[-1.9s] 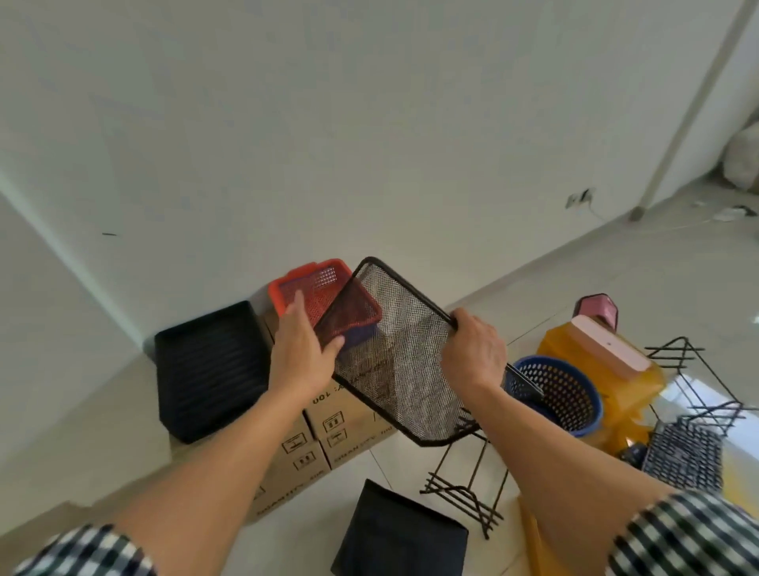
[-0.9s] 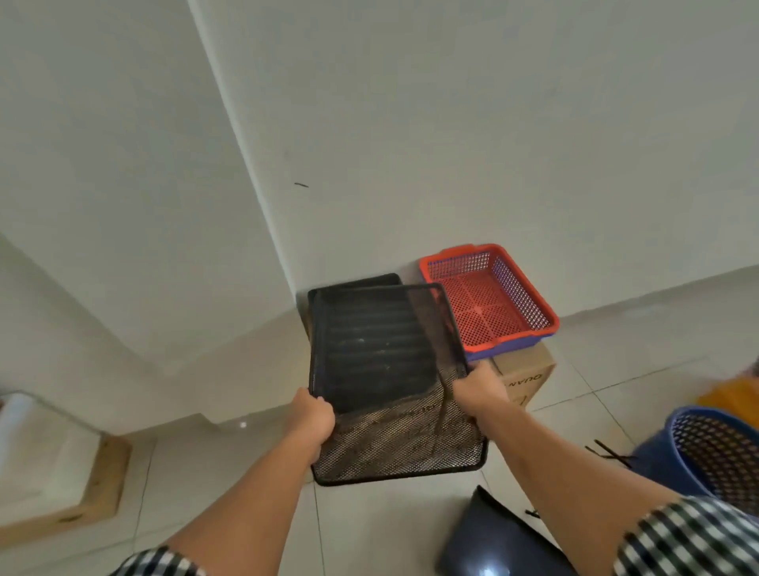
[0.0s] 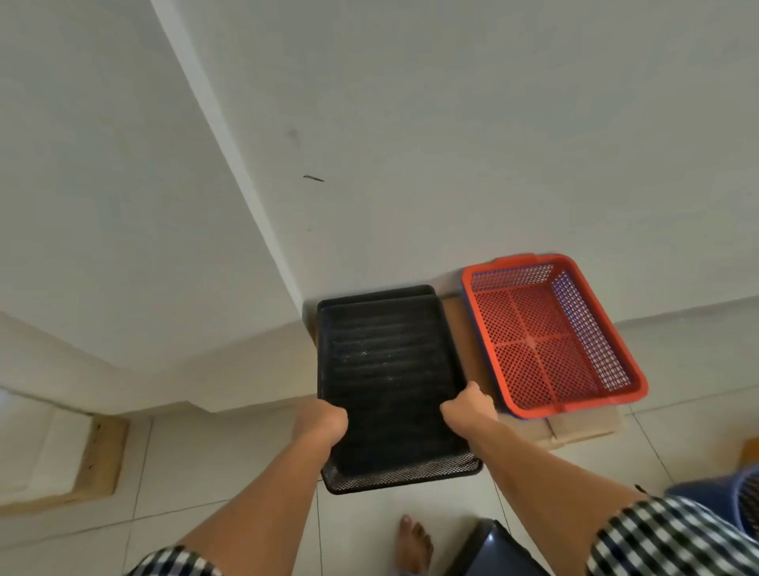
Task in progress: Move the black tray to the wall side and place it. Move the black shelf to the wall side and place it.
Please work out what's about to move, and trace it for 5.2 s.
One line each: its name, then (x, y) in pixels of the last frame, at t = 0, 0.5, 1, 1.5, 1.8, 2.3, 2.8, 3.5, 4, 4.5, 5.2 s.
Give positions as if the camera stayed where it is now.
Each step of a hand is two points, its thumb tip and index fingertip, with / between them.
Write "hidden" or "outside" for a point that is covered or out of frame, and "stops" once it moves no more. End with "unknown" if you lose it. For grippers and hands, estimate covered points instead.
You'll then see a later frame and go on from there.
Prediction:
black mesh tray: (391, 390) (389, 372) (394, 364) (394, 364) (394, 364) (394, 364) (394, 364) hidden hidden hidden hidden
black wire shelf rack: (643, 558) (643, 558) (643, 558) (643, 558) (643, 558) (643, 558) (643, 558) (643, 558) (642, 562) (638, 564) (675, 570)
left hand: (330, 413)/(331, 415) (354, 401)/(350, 407) (435, 419)/(418, 370) outside outside outside outside outside/(628, 564) outside/(590, 574) outside outside
right hand: (450, 405)/(471, 389) (420, 382)/(460, 362) (481, 459)/(546, 433) outside outside outside outside outside outside outside outside

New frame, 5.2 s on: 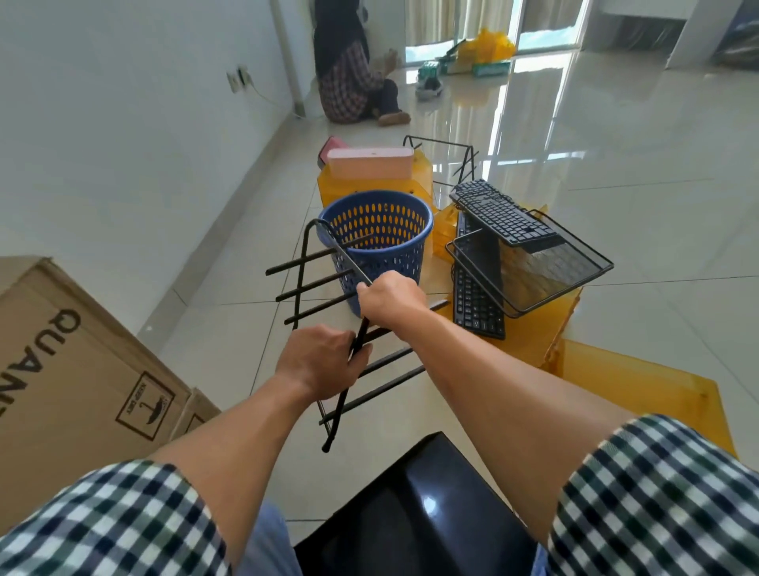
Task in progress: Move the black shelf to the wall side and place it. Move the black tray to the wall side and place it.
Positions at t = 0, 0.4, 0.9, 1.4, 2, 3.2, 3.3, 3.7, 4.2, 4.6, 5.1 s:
black wire shelf rack: (346, 315) (314, 283) (372, 187) (592, 210) outside outside outside outside outside outside hidden
black tiered plastic tray: (421, 517) (421, 517) (421, 517) (421, 517) (421, 517) (421, 517) (421, 517) (421, 517) (420, 548) outside (405, 467)
left hand: (368, 343)/(343, 357) (328, 287)/(301, 306) (376, 192)/(335, 210) (581, 264)/(547, 256) (753, 394)/outside outside (746, 495)/(757, 440) (616, 428)/(608, 395) (432, 441)/(409, 418) (353, 503)/(347, 497) (378, 398)/(380, 391)
right hand: (362, 283)/(369, 301) (328, 224)/(328, 245) (385, 111)/(379, 134) (623, 195)/(604, 220) outside outside outside outside (461, 447)/(468, 411) (429, 463)/(444, 436) (439, 404)/(453, 385)

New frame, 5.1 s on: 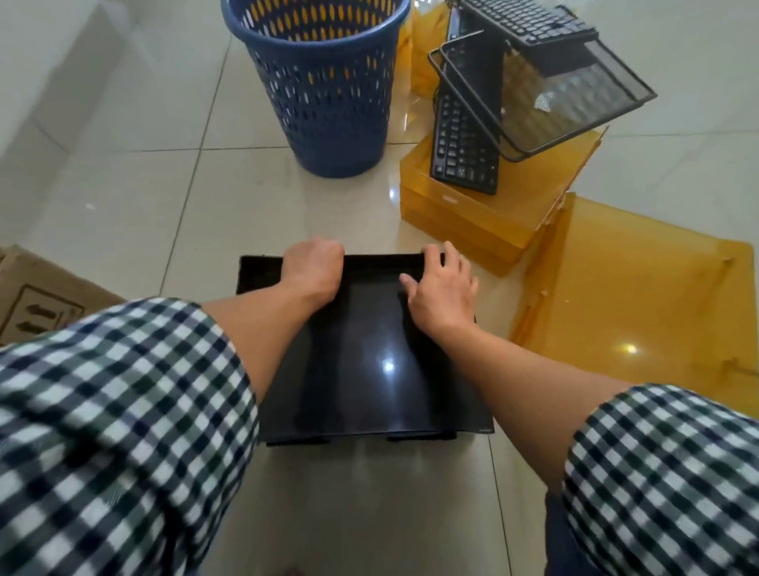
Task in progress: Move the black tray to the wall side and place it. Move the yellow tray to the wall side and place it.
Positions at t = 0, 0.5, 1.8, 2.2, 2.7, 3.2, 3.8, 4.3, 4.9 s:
black tiered plastic tray: (362, 347) (316, 296) (160, 166) (177, 137) (147, 142) (129, 138) (107, 145) (56, 182) (32, 175)
left hand: (326, 267)/(329, 259) (289, 284)/(265, 235) (220, 246)/(145, 232) (209, 227)/(143, 205) (174, 234)/(108, 200) (141, 236)/(85, 215) (224, 232)/(164, 222) (164, 258)/(118, 268) (156, 261)/(121, 284)
right hand: (406, 274)/(425, 250) (410, 244)/(424, 256) (303, 163)/(309, 153) (301, 143)/(300, 130) (259, 141)/(257, 135) (241, 140)/(246, 143) (221, 164)/(260, 171) (153, 206)/(197, 181) (134, 196)/(190, 166)

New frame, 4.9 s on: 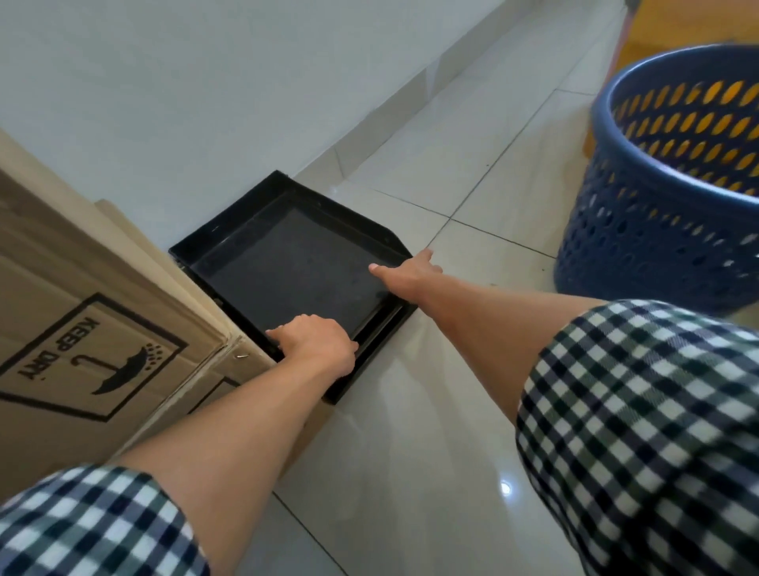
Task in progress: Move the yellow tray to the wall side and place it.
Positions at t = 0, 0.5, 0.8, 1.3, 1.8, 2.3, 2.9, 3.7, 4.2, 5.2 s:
black tiered plastic tray: (296, 276) (366, 337) stops
yellow tiered plastic tray: outside outside outside outside outside outside outside outside (538, 497) (502, 291)
left hand: (353, 342)/(312, 345) (513, 318)/(490, 285) outside/(722, 395) unknown
right hand: (371, 264)/(436, 248) (534, 312)/(548, 313) outside unknown

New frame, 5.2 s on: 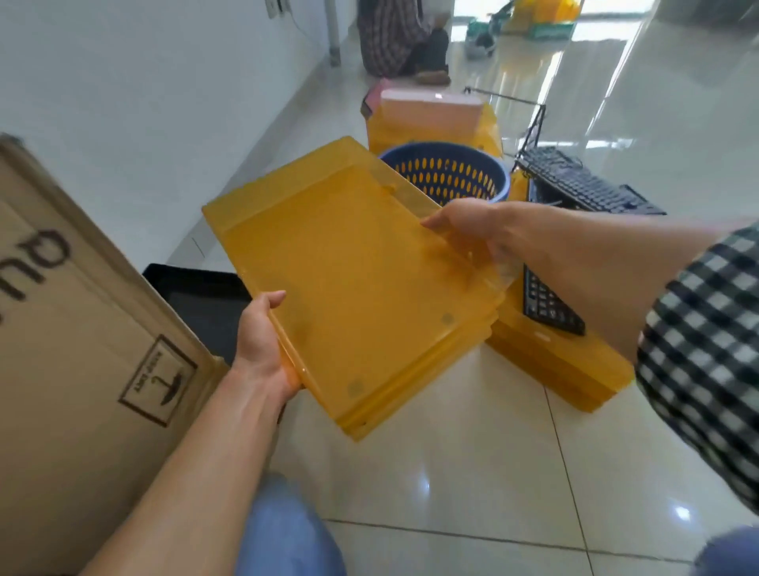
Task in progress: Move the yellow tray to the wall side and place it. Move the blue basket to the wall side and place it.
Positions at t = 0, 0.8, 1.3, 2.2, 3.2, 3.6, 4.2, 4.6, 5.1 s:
yellow tiered plastic tray: (362, 279) (265, 241) (240, 269) (226, 271) (218, 272) (209, 287) stops
blue round basket: (448, 178) (448, 178) (448, 178) (448, 178) (448, 178) (448, 178) (448, 178) (459, 195) (440, 236)
left hand: (288, 290)/(312, 280) (192, 295)/(186, 283) (144, 322)/(151, 315) (128, 320)/(110, 322) (116, 327)/(76, 321) (149, 304)/(100, 285) (347, 193)/(341, 188) (434, 215)/(426, 216) (366, 247)/(360, 243)
right hand: (421, 226)/(424, 244) (280, 186)/(290, 192) (234, 219)/(242, 220) (231, 218)/(233, 224) (229, 211)/(232, 220) (229, 214)/(237, 221) (358, 169)/(360, 158) (451, 222)/(458, 219) (478, 209)/(497, 186)

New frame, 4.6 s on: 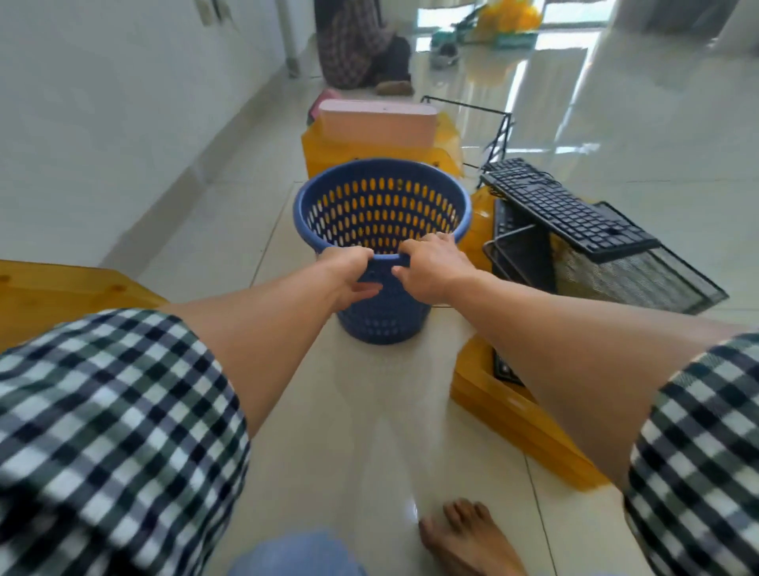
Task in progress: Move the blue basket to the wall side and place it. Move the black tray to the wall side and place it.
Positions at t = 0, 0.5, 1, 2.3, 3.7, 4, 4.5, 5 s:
blue round basket: (382, 243) (346, 306) (343, 318) outside hidden hidden hidden hidden
left hand: (371, 255)/(364, 255) (277, 307)/(272, 299) (239, 342)/(240, 346) outside unknown
right hand: (393, 263)/(404, 257) (424, 248)/(448, 216) (402, 252)/(394, 206) (235, 473)/(216, 447) unknown

